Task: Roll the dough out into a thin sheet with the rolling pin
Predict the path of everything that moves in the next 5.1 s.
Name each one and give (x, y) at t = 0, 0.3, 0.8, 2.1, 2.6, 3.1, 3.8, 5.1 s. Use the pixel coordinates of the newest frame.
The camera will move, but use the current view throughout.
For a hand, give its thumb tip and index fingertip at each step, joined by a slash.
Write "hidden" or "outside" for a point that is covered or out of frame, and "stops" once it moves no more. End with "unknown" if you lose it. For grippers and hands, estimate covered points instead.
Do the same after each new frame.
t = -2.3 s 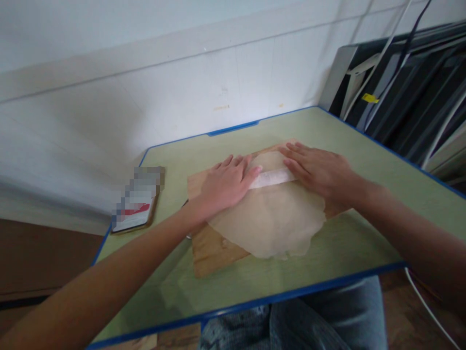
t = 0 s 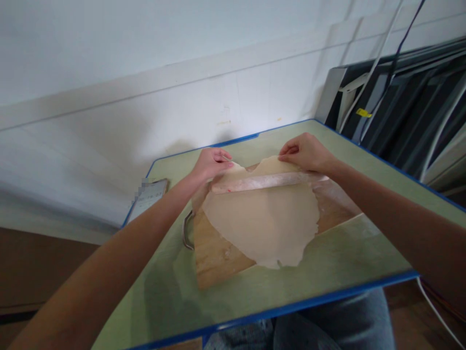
wooden rolling pin: (264, 181) (264, 181) (268, 173) (269, 181) (268, 177) (271, 189) (267, 175) (267, 167)
thin sheet of dough: (262, 212) (261, 199) (264, 205) stops
left hand: (235, 167)/(231, 161) (236, 157)/(234, 155) (250, 167)/(254, 170) (252, 170)/(249, 154) (245, 154)/(246, 146) (252, 178)/(251, 163) (243, 149)/(243, 153) (250, 141)/(244, 152)

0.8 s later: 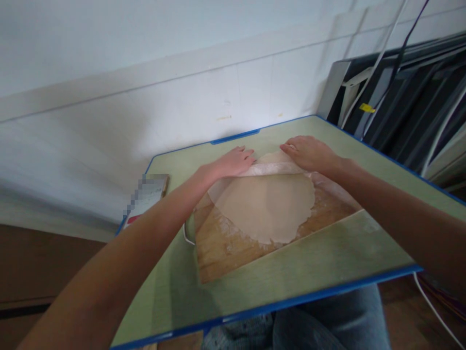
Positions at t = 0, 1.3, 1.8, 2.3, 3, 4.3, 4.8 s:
wooden rolling pin: (269, 169) (271, 177) (269, 173) (272, 185) (268, 171) (268, 163) (267, 175)
left hand: (251, 163)/(255, 166) (254, 166)/(249, 150) (246, 151)/(246, 142) (253, 174)/(252, 159) (244, 145)/(243, 149) (251, 137)/(245, 149) (258, 159)/(252, 154)
right hand: (280, 147)/(282, 155) (282, 162)/(278, 153) unknown

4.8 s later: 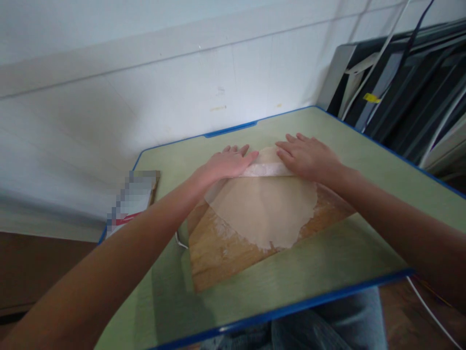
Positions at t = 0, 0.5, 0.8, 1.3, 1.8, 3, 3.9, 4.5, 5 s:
wooden rolling pin: (265, 170) (268, 183) (266, 190) (250, 171) (251, 170) (246, 169) (246, 168) (257, 185) (249, 173)
left hand: (255, 154)/(249, 148) (257, 174)/(247, 158) (258, 196)/(242, 176) (243, 165)/(235, 165) (240, 160)/(237, 158) (234, 153)/(233, 160) (223, 159)/(224, 149) (259, 194)/(248, 175) (242, 154)/(246, 155)
right hand: (279, 151)/(277, 146) (284, 174)/(280, 164) (287, 188)/(281, 170) (251, 147)/(250, 146) (251, 148)/(251, 152) (250, 150)/(248, 149) (250, 150)/(249, 147) (266, 176)/(260, 166) (248, 153)/(251, 145)

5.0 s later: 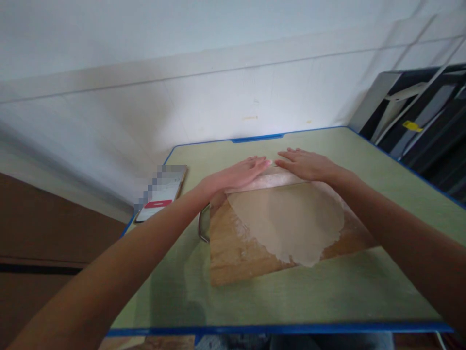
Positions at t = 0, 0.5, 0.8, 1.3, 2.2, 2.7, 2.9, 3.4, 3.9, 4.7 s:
wooden rolling pin: (271, 181) (281, 182) (285, 196) (285, 185) (282, 185) (285, 188) (279, 185) (288, 194) (290, 194) (285, 187)
left hand: (270, 161)/(271, 163) (277, 181)/(268, 168) (291, 203)/(284, 179) (282, 191)/(272, 173) (270, 173)/(266, 168) (279, 182)/(273, 173) (269, 170)/(268, 170) (290, 200)/(279, 179) (285, 196)/(277, 181) (278, 180)/(268, 173)

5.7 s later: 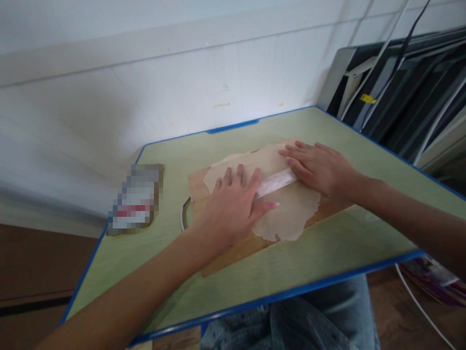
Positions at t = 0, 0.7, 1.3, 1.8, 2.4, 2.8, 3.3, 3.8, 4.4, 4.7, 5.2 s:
wooden rolling pin: (272, 183) (263, 174) (265, 172) (264, 160) (271, 172) (269, 165) (271, 171) (270, 170) (269, 171) (270, 179) (273, 172)
left hand: (276, 201)/(259, 171) (257, 168)/(248, 165) (257, 157)/(245, 157) (254, 128)/(244, 149) (264, 141)/(255, 153) (265, 137)/(256, 144) (267, 145)/(257, 145) (264, 147)/(255, 143) (264, 147)/(255, 143) (262, 152)/(255, 151) (267, 144)/(257, 145)
right hand: (287, 160)/(277, 156) (269, 151)/(266, 145) (277, 151)/(273, 154) (275, 137)/(272, 138) (283, 178)/(283, 159) (284, 165)/(289, 149) (282, 181)/(287, 163) (283, 181)/(290, 162) (283, 182)/(291, 165) (278, 198)/(290, 171) (283, 185)/(292, 167)

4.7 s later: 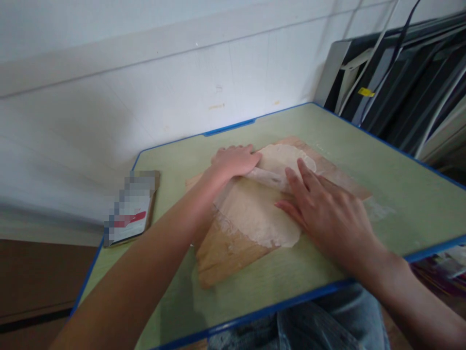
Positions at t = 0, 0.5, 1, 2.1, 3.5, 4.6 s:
left hand: (259, 153)/(253, 152) (265, 144)/(254, 145) (260, 157)/(255, 150) (263, 152)/(252, 148) (270, 147)/(257, 141) (263, 149)/(252, 151)
right hand: (278, 201)/(289, 172) (282, 187)/(291, 167) (272, 212)/(284, 182) (274, 207)/(285, 183) (280, 199)/(286, 176) (276, 193)/(279, 171)

